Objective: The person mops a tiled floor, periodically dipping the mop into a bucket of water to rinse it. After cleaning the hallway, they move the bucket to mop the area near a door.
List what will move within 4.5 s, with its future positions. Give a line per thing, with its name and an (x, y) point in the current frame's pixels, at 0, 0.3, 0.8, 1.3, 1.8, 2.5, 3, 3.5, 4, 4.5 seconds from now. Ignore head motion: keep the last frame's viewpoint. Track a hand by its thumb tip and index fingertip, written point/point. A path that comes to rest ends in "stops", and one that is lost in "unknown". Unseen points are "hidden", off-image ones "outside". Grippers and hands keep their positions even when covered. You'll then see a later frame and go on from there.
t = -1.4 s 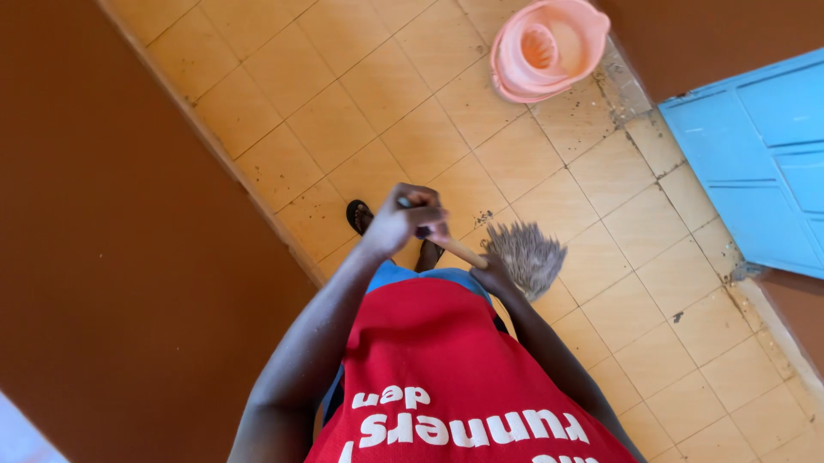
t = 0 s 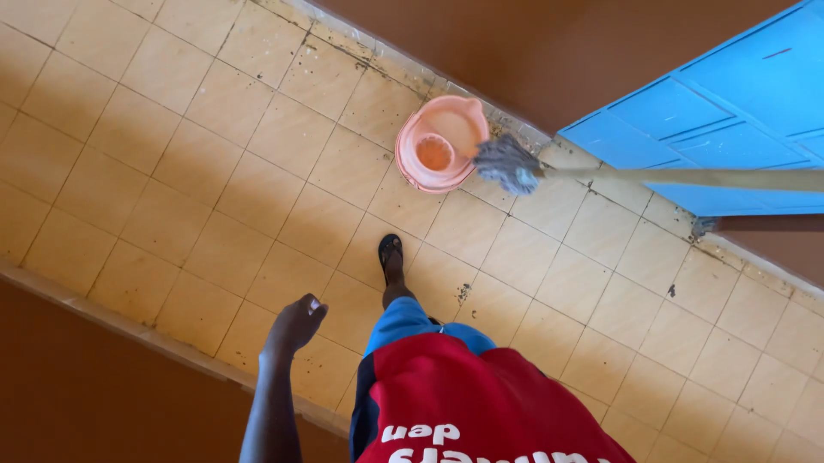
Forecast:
string mop with wooden handle: hidden hidden (527, 128) (627, 148) (570, 143) (584, 145) (606, 262) (752, 385) hidden hidden
pink mop bucket with wringer: (442, 143) (442, 143) (442, 143) (442, 143) (431, 164) (443, 149) (463, 210) (539, 293) outside outside
left hand: (325, 306)/(316, 307) (326, 249)/(318, 250) (663, 119)/(671, 9) (467, 163)/(460, 159) (396, 203)/(415, 203) (440, 148)/(437, 158) (476, 215)/(470, 222) (571, 306)/(563, 314) outside unknown

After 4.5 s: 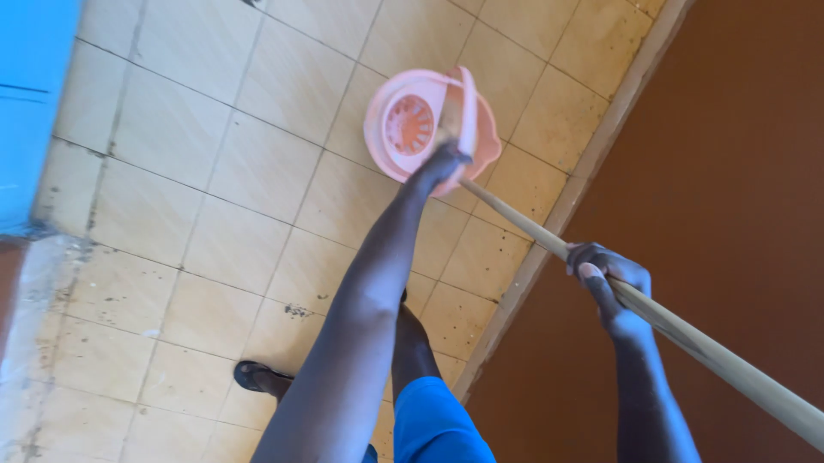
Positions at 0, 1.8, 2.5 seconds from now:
string mop with wooden handle: (579, 261) outside outside
pink mop bucket with wringer: (430, 131) (437, 103) (437, 103)
right hand: (583, 266)/(590, 287) outside outside

